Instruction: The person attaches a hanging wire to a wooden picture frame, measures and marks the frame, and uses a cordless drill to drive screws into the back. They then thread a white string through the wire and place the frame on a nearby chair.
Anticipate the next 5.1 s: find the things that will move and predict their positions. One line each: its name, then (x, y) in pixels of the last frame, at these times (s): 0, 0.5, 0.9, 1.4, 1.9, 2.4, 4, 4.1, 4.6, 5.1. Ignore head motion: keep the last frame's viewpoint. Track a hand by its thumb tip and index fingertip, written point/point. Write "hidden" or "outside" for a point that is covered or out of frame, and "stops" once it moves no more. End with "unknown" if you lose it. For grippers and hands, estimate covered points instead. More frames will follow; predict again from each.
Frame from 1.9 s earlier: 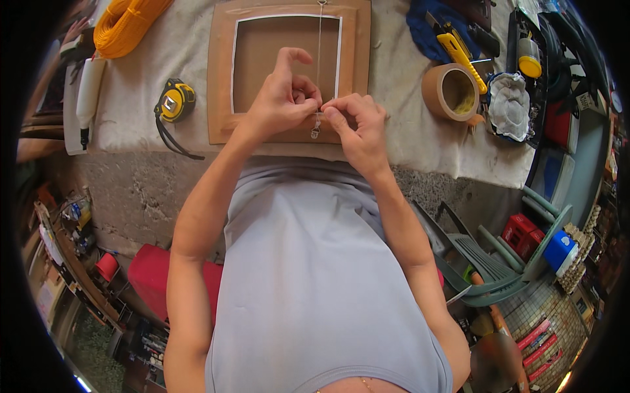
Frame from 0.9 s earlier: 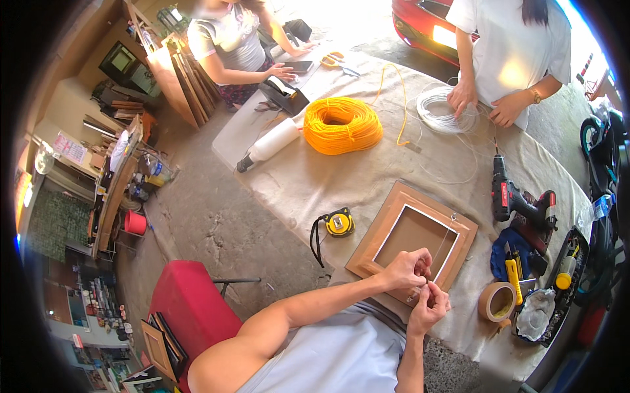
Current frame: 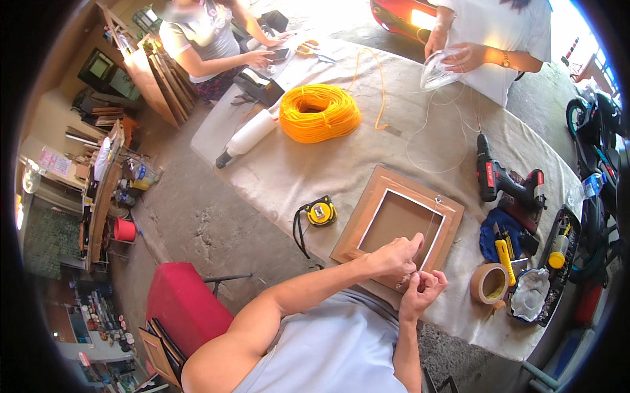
thin hanging wire: (426, 236) (422, 231) (422, 233) (420, 233) (419, 233) (419, 235) (416, 244) (416, 244) (418, 242) (420, 241)
right hand: (415, 275)/(432, 270) (409, 277)/(423, 269) (409, 276)/(424, 270) (401, 274)/(424, 264) (399, 272)/(421, 259) (401, 271)/(426, 251) (405, 273)/(432, 248) (405, 274)/(432, 248) (407, 269)/(437, 245) (408, 266)/(440, 243)

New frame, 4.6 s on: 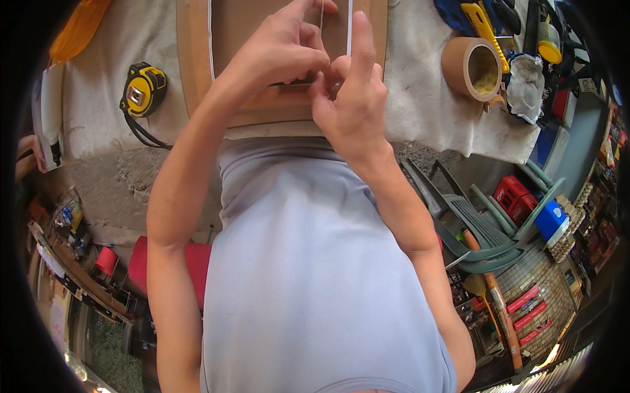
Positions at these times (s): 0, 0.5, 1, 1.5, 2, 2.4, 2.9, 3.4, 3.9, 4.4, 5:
left hand: (326, 62)/(333, 18) (318, 64)/(334, 17) (318, 70)/(332, 15) (319, 68)/(332, 15) (320, 66)/(328, 13) (329, 68)/outside (325, 69)/(317, 5) (315, 68)/(307, 17) (309, 62)/(295, 12) (310, 66)/(301, 16) (305, 68)/(298, 19)
right hand: (324, 75)/(362, 16) (325, 69)/(367, 11) (330, 77)/(375, 15) (330, 75)/(374, 19) (336, 78)/(369, 28) (338, 75)/(367, 30) (339, 77)/(366, 36) (334, 77)/(359, 40) (329, 81)/(351, 41) (326, 78)/(350, 31) (332, 74)/(347, 19)

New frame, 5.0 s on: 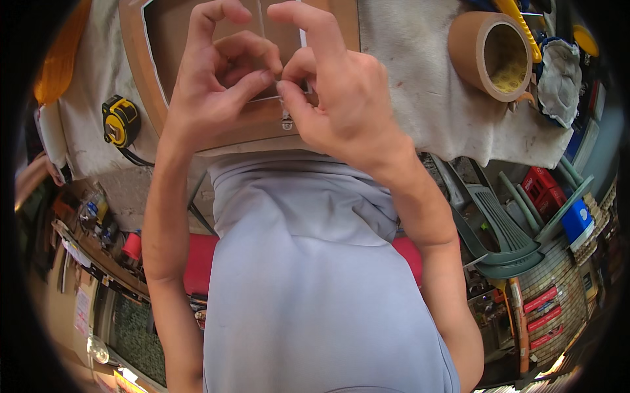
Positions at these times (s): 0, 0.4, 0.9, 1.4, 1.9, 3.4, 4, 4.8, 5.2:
thin hanging wire: (265, 29) (267, 31) (273, 42) (274, 30) (274, 19) (278, 14) (279, 2) outside hidden
left hand: (266, 75)/(243, 21) (275, 71)/(256, 11) (272, 82)/(268, 24) (267, 64)/(229, 35) (266, 56)/(238, 32) (277, 50)/(250, 21) (284, 46)/(261, 17) (332, 68)/(327, 52) (355, 83)/(354, 65)
right hand: (292, 82)/(285, 11) (295, 79)/(279, 7) (296, 80)/outside (327, 260)/(340, 202) unknown

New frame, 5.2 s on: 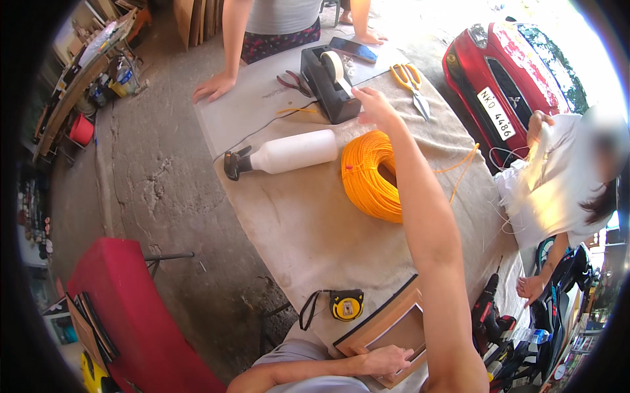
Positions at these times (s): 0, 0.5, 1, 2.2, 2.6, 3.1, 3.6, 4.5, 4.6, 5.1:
small piece of masking tape: (345, 86) (351, 90) hidden (419, 352) (400, 362) (388, 355) (391, 357) stops
left hand: (394, 371)/(399, 365) (400, 370)/(403, 367) (399, 363)/(410, 357) (393, 347)/(394, 345) (394, 347)/(396, 345) (397, 349)/(398, 347) (398, 353)/(398, 349) (399, 353)/(399, 349) (399, 353)/(399, 349) (395, 350)/(398, 344)
right hand: (351, 90)/(356, 92) (357, 94)/(353, 98) (463, 206)/(482, 188) (392, 353)/(420, 353) (394, 367)/(393, 358) (391, 361)/(381, 351) (395, 361)/(385, 354) (404, 368)/(399, 368) (403, 365)/(402, 365) (394, 358)/(397, 361)

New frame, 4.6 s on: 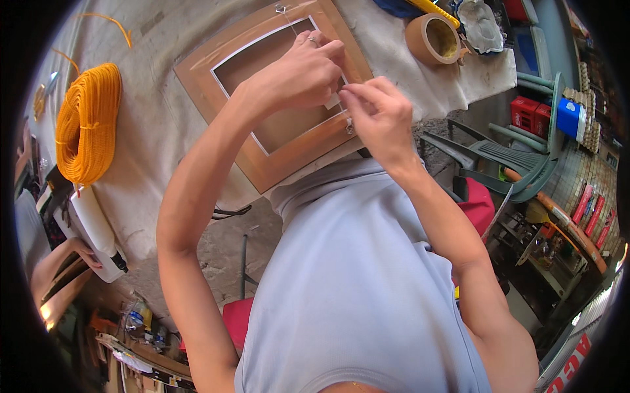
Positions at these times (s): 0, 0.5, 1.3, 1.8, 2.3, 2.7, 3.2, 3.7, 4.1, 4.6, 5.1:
thin hanging wire: (294, 30) (293, 29) (293, 33) (294, 32) (291, 32) (293, 31) (292, 30) (291, 32) (291, 33) (304, 53) (302, 54)
right hand: (345, 95)/(347, 94) (333, 99)/(340, 96) (337, 100)/(335, 90) (331, 98)/(345, 61) (340, 94)/(357, 52) (324, 96)/(332, 52) (327, 99)/(345, 51) (335, 96)/(360, 53) (327, 95)/(350, 45) stops

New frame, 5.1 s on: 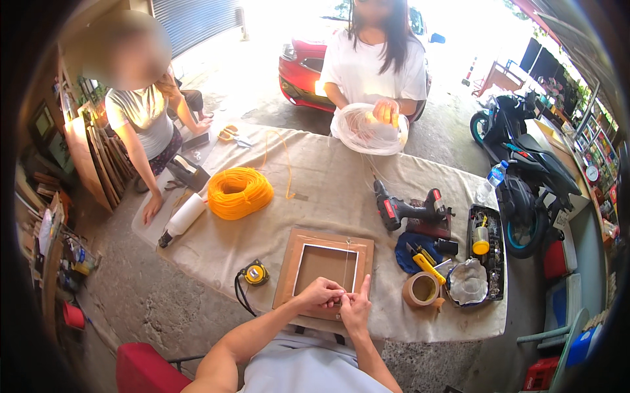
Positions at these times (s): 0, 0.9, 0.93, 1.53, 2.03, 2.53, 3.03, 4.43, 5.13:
wooden picture frame: (325, 275) (325, 275) (325, 275) (325, 275) (325, 275) (325, 275) (325, 275) (322, 273) (278, 243)
left hand: (343, 292)/(345, 296) (349, 295)/(343, 299) (349, 295)/(343, 300) (349, 296)/(345, 298) (346, 295)/(344, 295) (347, 295)/(343, 280) (344, 295)/(342, 272) (365, 281)/(343, 269) (225, 256)/(249, 234)
right hand: (344, 297)/(370, 277) (372, 296)/(378, 289) (371, 298)/(377, 290) (372, 296)/(376, 293) (373, 295)/(377, 294) (373, 296)/(378, 294) (374, 295)/(378, 294) (391, 293)/(385, 292) (363, 264)/(341, 254)

